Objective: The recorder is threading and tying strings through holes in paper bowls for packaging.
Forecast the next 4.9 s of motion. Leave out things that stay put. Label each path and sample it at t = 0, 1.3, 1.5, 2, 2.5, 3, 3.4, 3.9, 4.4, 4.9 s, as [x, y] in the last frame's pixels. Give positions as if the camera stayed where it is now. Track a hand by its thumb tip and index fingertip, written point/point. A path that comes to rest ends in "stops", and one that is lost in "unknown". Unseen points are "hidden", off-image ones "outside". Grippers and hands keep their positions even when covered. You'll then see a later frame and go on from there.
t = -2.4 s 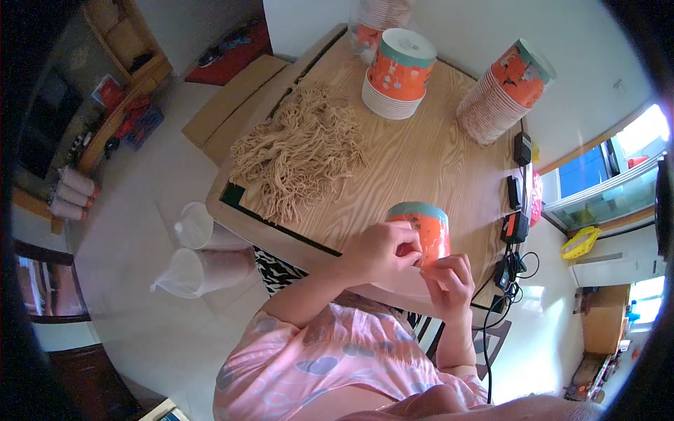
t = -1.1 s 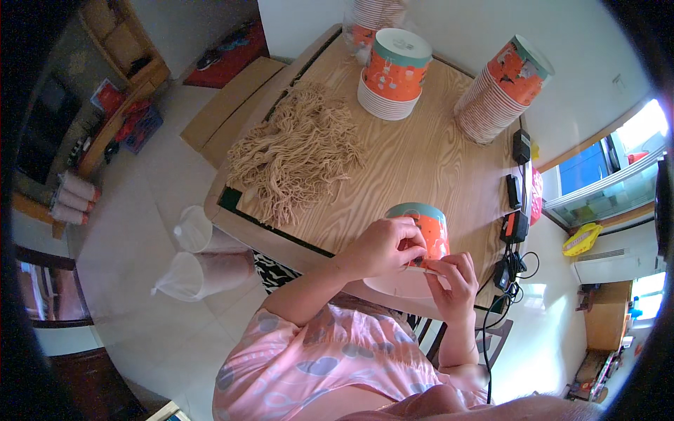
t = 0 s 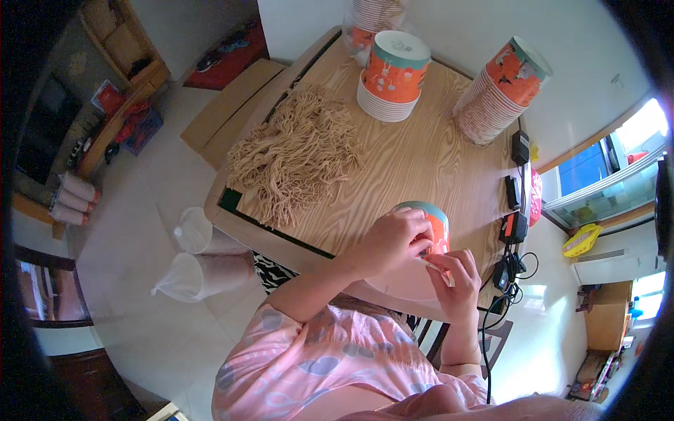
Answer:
orange paper bowl with teal band: [417, 248] [424, 248] [436, 226] [426, 239] [406, 251] [408, 214] [396, 205] [399, 201] [398, 201] [392, 171]
tan string: [425, 261] [432, 250] [444, 236] [445, 222] [426, 234] [424, 198] hidden hidden hidden [414, 194]
left hand: [428, 245]/[424, 239] [416, 253]/[416, 247] [406, 257]/[417, 238] [425, 234]/[438, 213] [394, 202]/[401, 177] [362, 203]/[356, 176] [362, 198]/[344, 166] [368, 201]/[371, 179] [349, 197]/[360, 162] [357, 209]/[380, 176]
right hand: [431, 269]/[437, 259] [444, 253]/[454, 249] [470, 235]/[477, 235] [462, 233]/[474, 225] [446, 226]/[441, 224] [443, 192]/[440, 187] [381, 201]/[370, 181] [395, 207]/[384, 192] [466, 164]/[461, 160] [440, 193]/[443, 187]

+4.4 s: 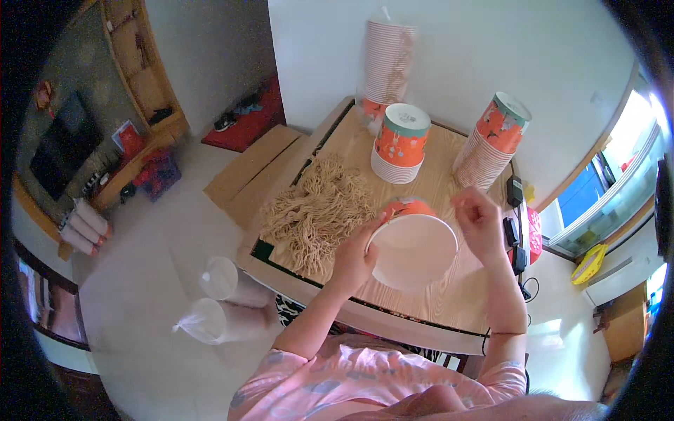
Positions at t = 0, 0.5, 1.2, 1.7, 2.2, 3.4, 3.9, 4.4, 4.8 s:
orange paper bowl with teal band: [412, 245] [406, 221] [421, 227] [428, 232] [438, 211] [531, 100] [523, 103] [514, 112] [511, 118]
tan string: hidden [424, 233] [450, 223] [439, 238] [439, 219] [543, 114] [536, 116] hidden hidden
left hand: [372, 245]/[381, 216] [379, 253]/[398, 224] [385, 262]/[405, 238] [374, 258]/[399, 233] [387, 241]/[394, 208] [421, 242]/[418, 227] stops
right hand: [461, 208]/[457, 205] [443, 230]/[445, 225] [453, 217]/[454, 216] [476, 223]/[477, 214] [489, 196]/[480, 181] [561, 107]/[559, 101] [556, 105]/[551, 101] [546, 109]/[541, 105] [543, 116]/[538, 111]

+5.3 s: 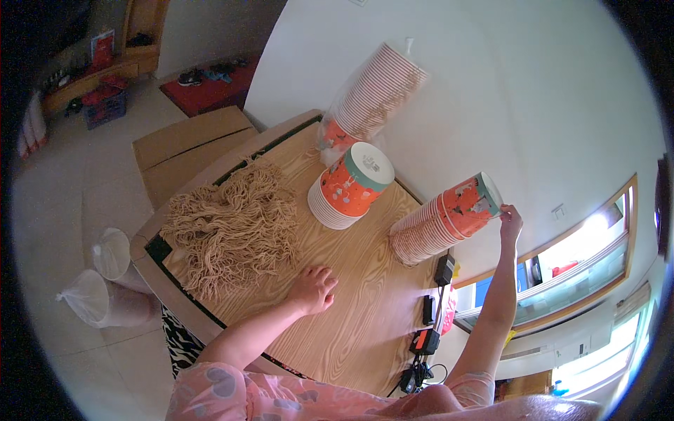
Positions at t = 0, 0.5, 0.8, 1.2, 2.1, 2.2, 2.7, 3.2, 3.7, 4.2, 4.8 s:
right hand: [503, 215]/[502, 209] [504, 204]/[503, 200] [484, 198]/[486, 191] [485, 198]/[487, 190] [481, 202]/[483, 194] [481, 203]/[483, 194] [453, 217]/[458, 206] [451, 209]/[455, 201] [466, 210]/[475, 194] [448, 222]/[458, 206] [397, 195]/[391, 204]

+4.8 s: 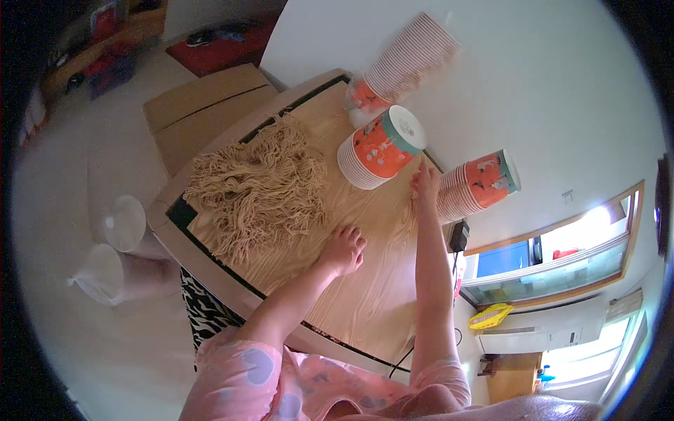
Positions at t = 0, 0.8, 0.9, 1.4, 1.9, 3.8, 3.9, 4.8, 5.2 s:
orange paper bowl with teal band: [389, 142] [401, 144] [403, 142] [480, 198] [359, 311] [353, 296] [351, 296] [373, 303] [373, 303]
left hand: [362, 257]/[363, 241] [362, 256]/[362, 241] [362, 256]/[361, 241] [363, 239]/[362, 230] [345, 278]/[359, 259] [303, 189]/[296, 189] [300, 186]/[292, 186] [301, 342]/[303, 339] [282, 320]/[287, 312]
right hand: [426, 161]/[418, 169] [437, 141]/[434, 151] [442, 140]/[438, 150] [477, 246]/[467, 242] [376, 310]/[369, 295] [362, 325]/[363, 321] [362, 324]/[363, 320] [315, 351]/[311, 346] [325, 361]/[321, 355]

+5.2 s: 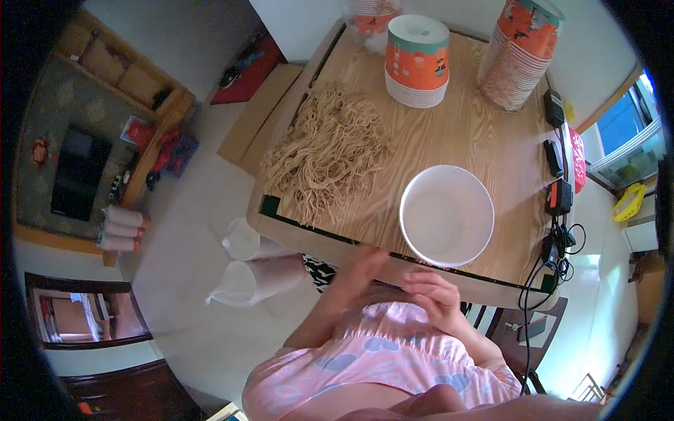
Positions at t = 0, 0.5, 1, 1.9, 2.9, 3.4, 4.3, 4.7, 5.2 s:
orange paper bowl with teal band: [447, 216] [447, 216] [447, 216] [449, 213] [446, 271] [448, 271] [448, 270] [444, 273] [451, 268]
tan string: [392, 274] [408, 276] [426, 278] [448, 263] [428, 293] [431, 295] [433, 295] [430, 300] [445, 293]
left hand: [381, 261]/[385, 252] [342, 211]/[343, 208] [421, 283]/[428, 273] [440, 179]/[441, 168] [419, 239]/[429, 228] [419, 238]/[432, 225] [417, 238]/[430, 227] [413, 238]/[426, 232] [418, 234]/[421, 230]
right hand: [415, 293]/[409, 287] [469, 316]/[461, 318] [419, 292]/[414, 290] [449, 269]/[453, 269] [431, 246]/[426, 244] [432, 243]/[426, 243] [431, 240]/[425, 240] [427, 240]/[419, 231] [433, 234]/[427, 234]

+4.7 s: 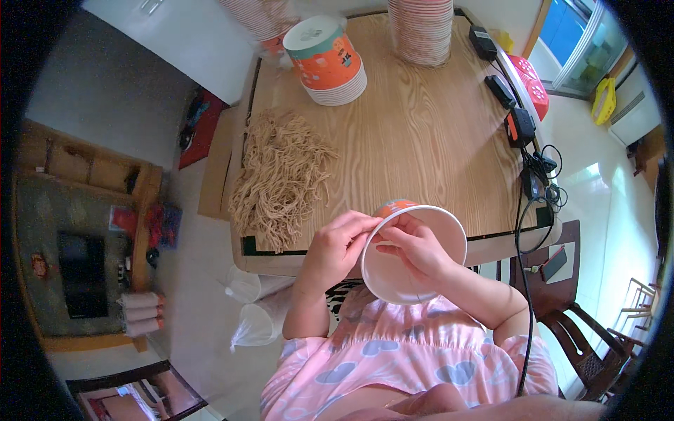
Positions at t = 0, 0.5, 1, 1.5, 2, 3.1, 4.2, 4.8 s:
orange paper bowl with teal band: [414, 253] [419, 245] [419, 237] [421, 222] [402, 146] [422, 212] [429, 259] [436, 258]
tan string: [412, 282] [421, 272] [422, 260] [424, 241] [390, 188] [381, 180] [410, 191] [413, 194]
left hand: [367, 231]/[377, 220] [371, 225]/[373, 220] [371, 221]/[376, 200] [384, 196]/[380, 193] [386, 189]/[387, 188] [377, 177]/[371, 176] [415, 199]/[412, 200] [413, 201]/[407, 205]
right hand: [385, 227]/[377, 221] [388, 219]/[384, 221] [392, 211]/[391, 214] [395, 194]/[394, 196] [391, 202]/[389, 194] [480, 215]/[485, 215] [410, 188]/[412, 188] [411, 173]/[418, 190]

